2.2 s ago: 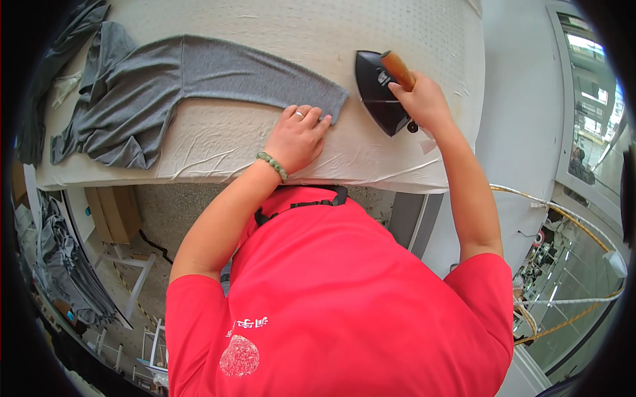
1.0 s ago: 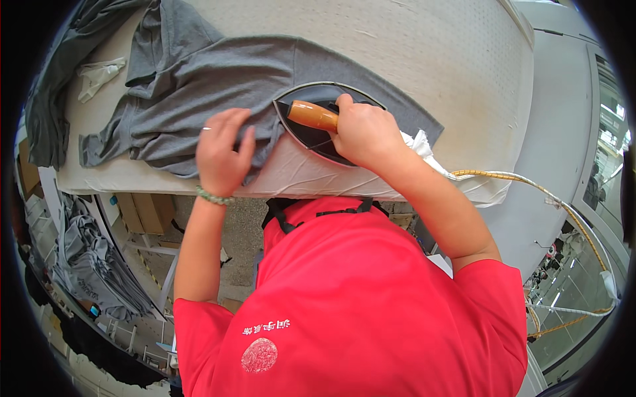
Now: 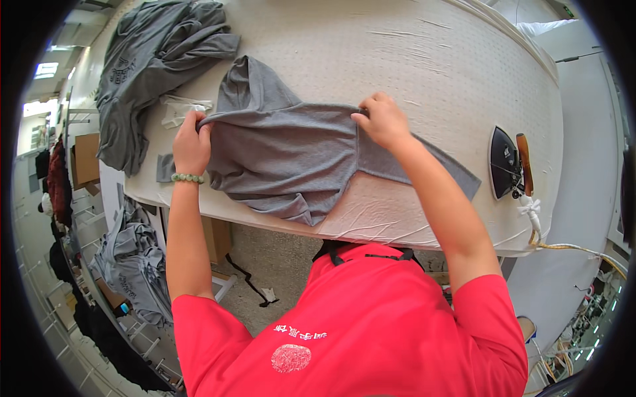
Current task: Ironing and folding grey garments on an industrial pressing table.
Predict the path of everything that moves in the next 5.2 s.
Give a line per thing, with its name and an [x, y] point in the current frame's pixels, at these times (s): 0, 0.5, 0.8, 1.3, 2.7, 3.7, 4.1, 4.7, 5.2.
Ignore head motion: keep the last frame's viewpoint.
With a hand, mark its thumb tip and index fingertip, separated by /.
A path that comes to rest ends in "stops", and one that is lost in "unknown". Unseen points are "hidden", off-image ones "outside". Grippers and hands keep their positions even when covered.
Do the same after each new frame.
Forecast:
grey hoodie with MERCI print: [278, 154] [401, 210] [401, 210] [409, 217] [469, 132] [493, 104] [392, 105] [375, 113] [363, 118]
left hand: [209, 125]/[204, 125] [331, 241]/[324, 244] [345, 263]/[343, 268] [319, 275]/[315, 273] [143, 18]/[146, 4] outside [307, 5]/[314, 5] [326, 99]/[341, 86] [205, 128]/[207, 132]
right hand: [364, 113]/[369, 104] [495, 195]/[496, 190] [474, 214]/[475, 209] [476, 215]/[477, 211] [569, 279]/[579, 278] [515, 220]/[515, 227] [337, 194]/[348, 197] [278, 197]/[281, 193] [320, 214]/[319, 208]

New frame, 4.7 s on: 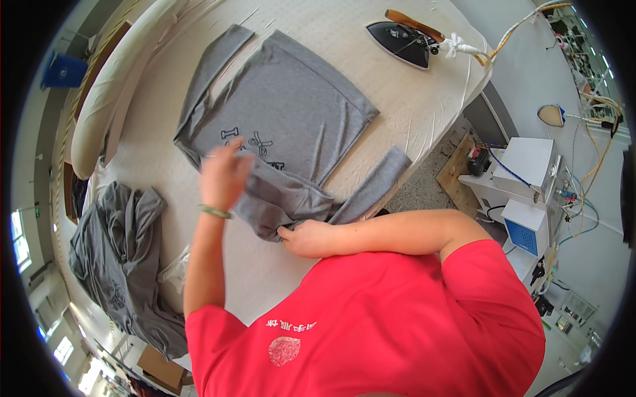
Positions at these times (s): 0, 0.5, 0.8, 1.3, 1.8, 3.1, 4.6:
grey hoodie with MERCI print: [278, 124] [275, 139] [281, 142] [284, 141] [272, 137] [278, 129] [289, 133]
left hand: [240, 161]/[237, 142] [203, 270]/[207, 270] [293, 255]/[296, 251] [306, 269]/[308, 264] [228, 268]/[232, 268] [266, 51]/[260, 52] [301, 71]/[288, 57]
right hand: [295, 249]/[294, 244] [330, 227]/[325, 224] [357, 100]/[356, 92] [352, 113]/[353, 110] [363, 119]/[367, 116] [269, 46]/[275, 46] [286, 52]/[293, 62]

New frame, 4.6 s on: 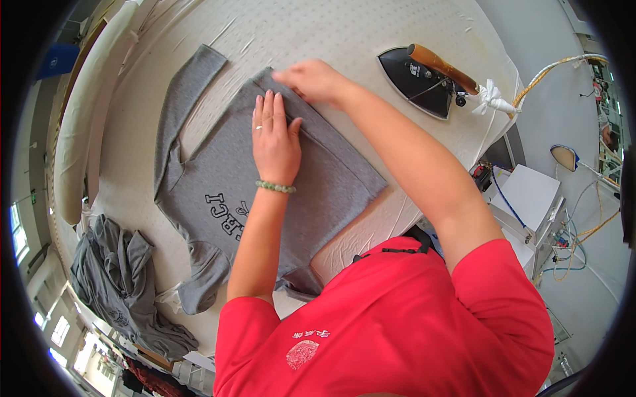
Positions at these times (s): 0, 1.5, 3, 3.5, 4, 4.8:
grey hoodie with MERCI print: [278, 194] [267, 193] [281, 206] [276, 205] [269, 204] [268, 198]
left hand: [297, 114]/[281, 94] [238, 129]/[231, 107] [359, 178]/[342, 157] [306, 279]/[299, 272] [317, 190]/[306, 177] [366, 203]/[359, 190]
right hand: [279, 83]/[289, 94] [276, 103]/[264, 76] [336, 185]/[323, 164] [337, 175]/[325, 147] [337, 168]/[325, 141] [284, 160]/[264, 139]

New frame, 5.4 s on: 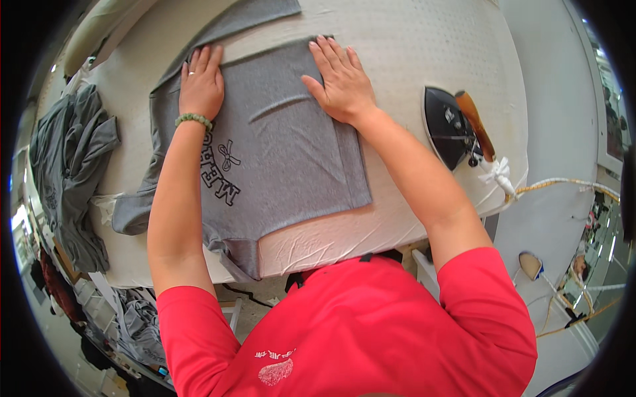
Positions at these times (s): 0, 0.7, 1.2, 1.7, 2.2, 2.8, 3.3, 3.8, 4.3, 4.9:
grey hoodie with MERCI print: [263, 149] [257, 144] [264, 143] [264, 147] [263, 149] [262, 151] [264, 150] [257, 151] [258, 146] [210, 171]
left hand: [223, 73]/[222, 50] [267, 237]/[269, 222] [279, 226]/[281, 217] [346, 182]/[341, 155] unknown
right hand: [308, 78]/[317, 44] [361, 186]/[368, 193] [361, 191]/[371, 195] [354, 182]/[362, 177] [353, 190]/[360, 184] [350, 192]/[355, 184] [359, 191]/[361, 176] [300, 99]/[313, 60] [307, 91]/[317, 53] [189, 214]/[180, 216]

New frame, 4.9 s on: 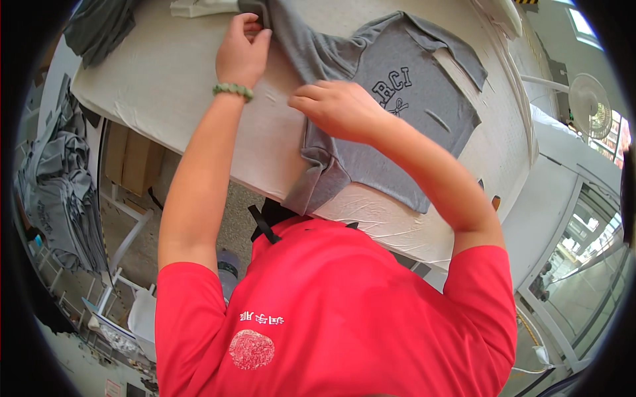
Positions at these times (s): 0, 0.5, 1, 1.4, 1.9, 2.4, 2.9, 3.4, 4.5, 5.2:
grey hoodie with MERCI print: [402, 114] [390, 132] [387, 134] [390, 130] [397, 122] [397, 127] [397, 131] [399, 126] stops
left hand: [271, 39]/[257, 41] [310, 145]/[300, 146] [302, 146]/[291, 146] [303, 146]/[291, 144] [297, 148]/[288, 141] [291, 142]/[307, 99] [286, 141]/[306, 99] [311, 151]/[311, 144] [304, 215]/[295, 213] [296, 136]/[294, 143]
right hand: [319, 108]/[303, 100] [322, 90]/[322, 88] [315, 89]/[317, 86] [330, 94]/[330, 91] [314, 98]/[313, 90] [342, 146]/[346, 112] [356, 162]/[353, 143] [342, 170]/[345, 167] [300, 138]/[297, 109] [305, 131]/[303, 97]

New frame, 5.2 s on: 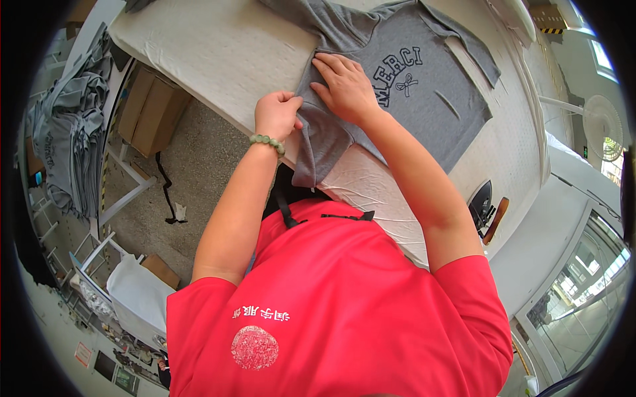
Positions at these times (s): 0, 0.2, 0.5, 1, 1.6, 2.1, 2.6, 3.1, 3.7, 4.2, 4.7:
left hand: [304, 95]/[301, 103] [302, 101]/[295, 107] [300, 102]/[289, 104] [312, 104]/[304, 105] [305, 103]/[296, 104] [293, 186]/[282, 179] [297, 101]/[285, 101] [370, 18]/[368, 7] [364, 19]/[354, 16] [352, 13]/[352, 5] [349, 8]/[393, 3]
right hand: [313, 91]/[316, 60] [312, 95]/[318, 59] [321, 113]/[321, 93] [325, 114]/[327, 111] [309, 95]/[314, 64] [306, 101]/[317, 60] [307, 102]/[317, 59] [400, 21]/[399, 14] [407, 3]/[405, 2] [402, 3]/[399, 1] [446, 28]/[448, 20]

